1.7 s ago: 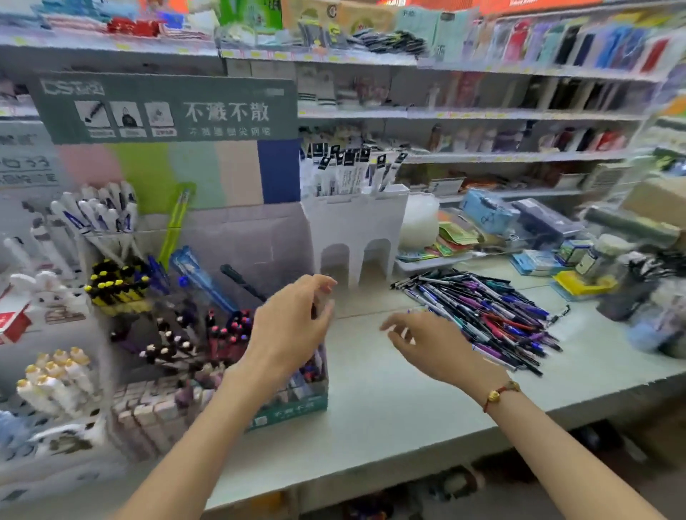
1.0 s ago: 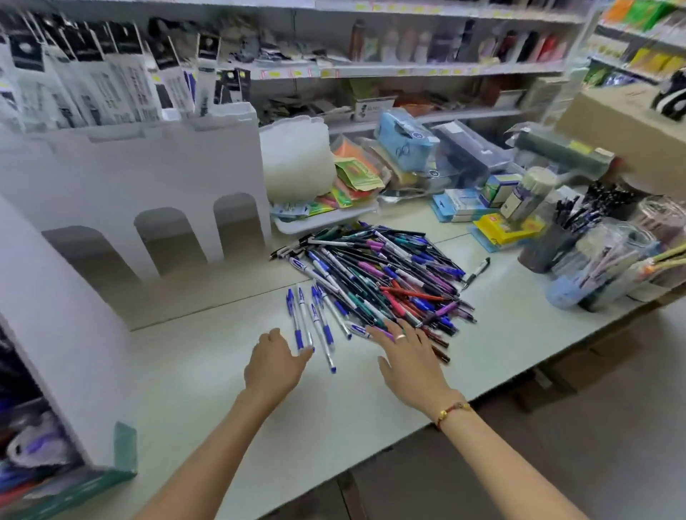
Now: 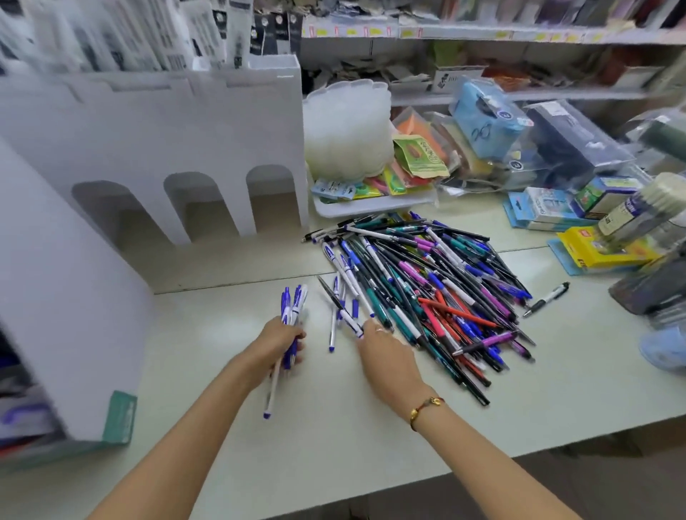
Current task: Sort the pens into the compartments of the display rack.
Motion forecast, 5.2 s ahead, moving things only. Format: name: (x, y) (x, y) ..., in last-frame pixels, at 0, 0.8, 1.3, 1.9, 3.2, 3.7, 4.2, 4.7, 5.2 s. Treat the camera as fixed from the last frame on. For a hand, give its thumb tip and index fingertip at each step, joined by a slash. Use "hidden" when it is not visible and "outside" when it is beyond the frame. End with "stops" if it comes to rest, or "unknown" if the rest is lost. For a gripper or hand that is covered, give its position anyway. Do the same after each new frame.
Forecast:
bunch of blue and white pens: (287, 330) (294, 314) (231, 375) outside outside outside outside outside outside
white pen with blue clip: (352, 323) (388, 304) (339, 308) outside outside hidden outside hidden hidden
purple pen: hidden (424, 404) (316, 366) outside hidden hidden hidden hidden hidden
slim black pen: (334, 297) (345, 309) (241, 420) outside outside outside outside outside outside
left hand: (300, 330)/(301, 330) (311, 276)/(320, 290) (264, 343)/(275, 361) outside outside outside outside outside outside
right hand: (361, 341)/(366, 330) (380, 305)/(360, 316) (325, 268)/(323, 286) outside outside unknown

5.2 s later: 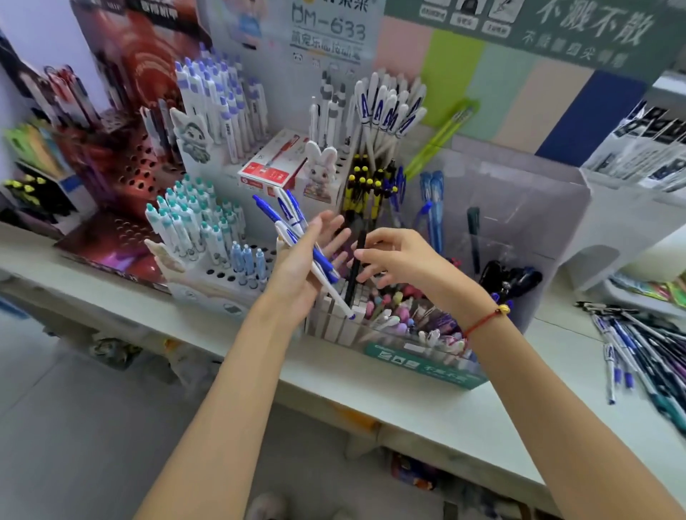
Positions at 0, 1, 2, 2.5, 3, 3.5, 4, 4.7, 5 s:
bunch of blue and white pens: (303, 247) (350, 259) (407, 261) (417, 249) (449, 261) (431, 281) (390, 268) (372, 256) (377, 253)
slim black pen: (356, 265) (543, 271) (487, 226) (627, 228) (533, 227) (512, 225) stops
pair of clear blue pens: hidden hidden hidden hidden hidden (447, 284) (440, 274) (416, 261) (425, 248)
left hand: (322, 218)/(337, 212) (369, 234)/(389, 240) (424, 237)/(441, 242) (434, 224)/(455, 230) (471, 237)/(495, 241) (462, 264)/(477, 274) (425, 246)/(416, 277) (403, 240)/(403, 258) (410, 251)/(400, 261)
right hand: (351, 254)/(353, 248) (542, 280)/(554, 279) (477, 221)/(480, 225) (645, 224)/(655, 212) (530, 226)/(540, 217) (467, 246)/(465, 241) (440, 226)/(433, 220) (409, 206)/(397, 206) (424, 200)/(413, 204)

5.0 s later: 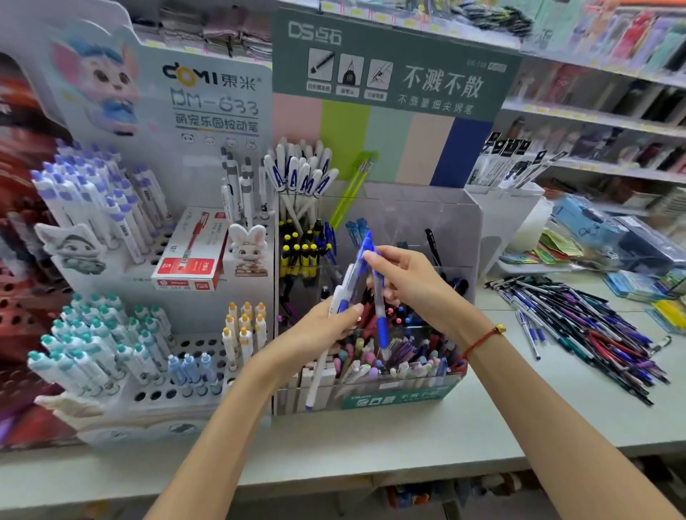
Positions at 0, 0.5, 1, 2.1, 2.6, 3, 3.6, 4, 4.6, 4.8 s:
bunch of blue and white pens: (337, 316) (274, 324) (271, 318) (343, 294) (331, 247) (435, 163) (394, 198) stops
pair of clear blue pens: (378, 297) (384, 223) (371, 211) (336, 247) (336, 247) (336, 247) (336, 247) (336, 247) hidden hidden
left hand: (366, 304)/(361, 317) (291, 288)/(302, 291) (278, 275)/(297, 284) (292, 237)/(289, 286) (297, 218)/(310, 213) (327, 192)/(337, 153) (327, 215)/(345, 176) (492, 279)/(500, 266) (532, 337)/(521, 335) (550, 331)/(522, 322)
right hand: (363, 253)/(353, 258) (396, 182)/(394, 182) (380, 177)/(387, 163) (346, 262)/(337, 261) (351, 208)/(344, 210) (478, 143)/(467, 147) (418, 204)/(438, 176) (529, 318)/(523, 314) (571, 352)/(566, 337) (556, 335)/(548, 320)

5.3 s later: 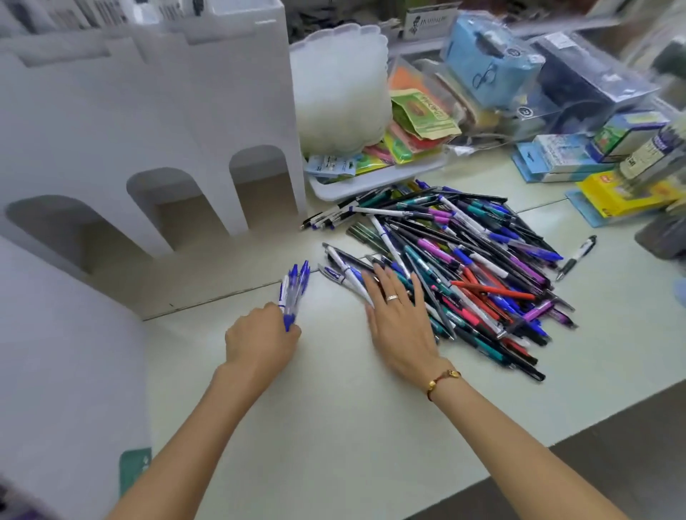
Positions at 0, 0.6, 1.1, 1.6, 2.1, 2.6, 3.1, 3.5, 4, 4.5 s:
bunch of blue, white and black pens: (293, 295) (305, 295) (334, 289) (293, 291) (244, 319) (231, 371) outside hidden hidden hidden
teal and black pen: hidden hidden (269, 410) (269, 410) (318, 429) (361, 371) outside outside outside outside
left hand: (287, 320)/(272, 322) (345, 304)/(308, 310) (329, 318)/(312, 288) (302, 272)/(307, 285) (244, 287)/(248, 296) (234, 328)/(240, 342) outside unknown
right hand: (374, 309)/(370, 280) (358, 323)/(357, 298) (394, 351)/(398, 326) (330, 333)/(329, 335) (313, 464)/(326, 414) (349, 401)/(334, 406) outside unknown

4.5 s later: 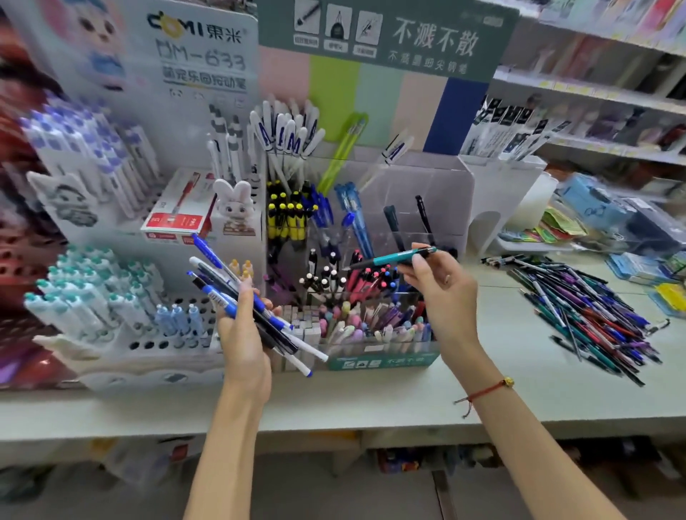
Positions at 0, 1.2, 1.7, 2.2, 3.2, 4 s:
bunch of blue, white and black pens: (252, 308) (359, 240) (379, 236) (428, 270) (293, 282) (328, 298)
teal and black pen: (394, 257) (466, 159) (450, 173) stops
clear blue pen: hidden hidden hidden (452, 206) (384, 177) (329, 199)
left hand: (241, 280)/(252, 294) (354, 210)/(361, 222) (377, 201)/(386, 216) (452, 243)/(456, 251) (293, 239)/(303, 250) (367, 258)/(352, 275)
right hand: (414, 258)/(409, 245) (488, 146)/(488, 137) (459, 149)/(457, 146) (437, 202)/(421, 226) (394, 163)/(397, 154) (335, 237)/(336, 238)

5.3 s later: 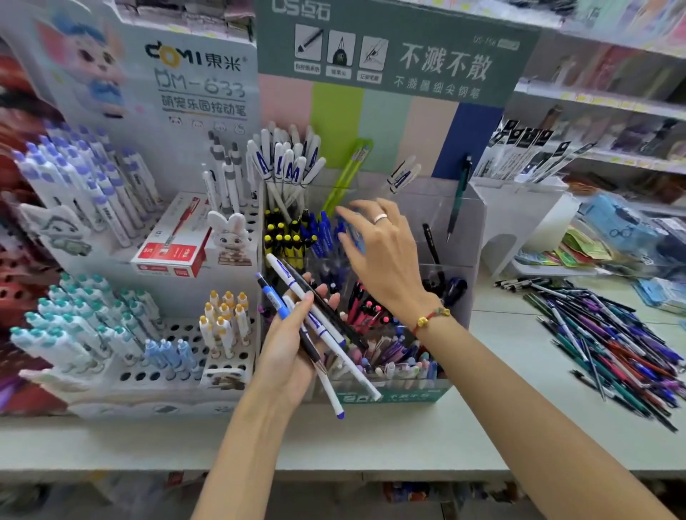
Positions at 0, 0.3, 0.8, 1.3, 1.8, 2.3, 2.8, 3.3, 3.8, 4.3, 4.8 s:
bunch of blue, white and black pens: (314, 330) (322, 320) (360, 317) (374, 309) (379, 313) (378, 306) (350, 298) (379, 283) (394, 310) (402, 283) (400, 168)
black pen: (327, 312) (333, 299) (489, 259) (522, 239) (449, 239) stops
blue pen with black grip: hidden hidden hidden hidden hidden hidden hidden (362, 284) (381, 300) (377, 266) (325, 261)
left hand: (313, 292)/(319, 273) (317, 285)/(326, 273) (356, 285)/(356, 268) (372, 278)/(375, 261) (374, 281)/(377, 263) (377, 270)/(380, 255) (349, 263)/(351, 250) (390, 265)/(400, 256) (425, 304)/(444, 315) (403, 263)/(424, 285) (326, 233)/(340, 243)
right hand: (346, 232)/(344, 212) (349, 303)/(355, 311) (502, 272)/(509, 262) (526, 226)/(545, 213) (454, 243)/(463, 218) (423, 321)/(417, 319) (408, 353)/(397, 346) (406, 334)/(399, 319) (395, 253)/(386, 281) (417, 245)/(432, 264) (420, 134)/(433, 145)

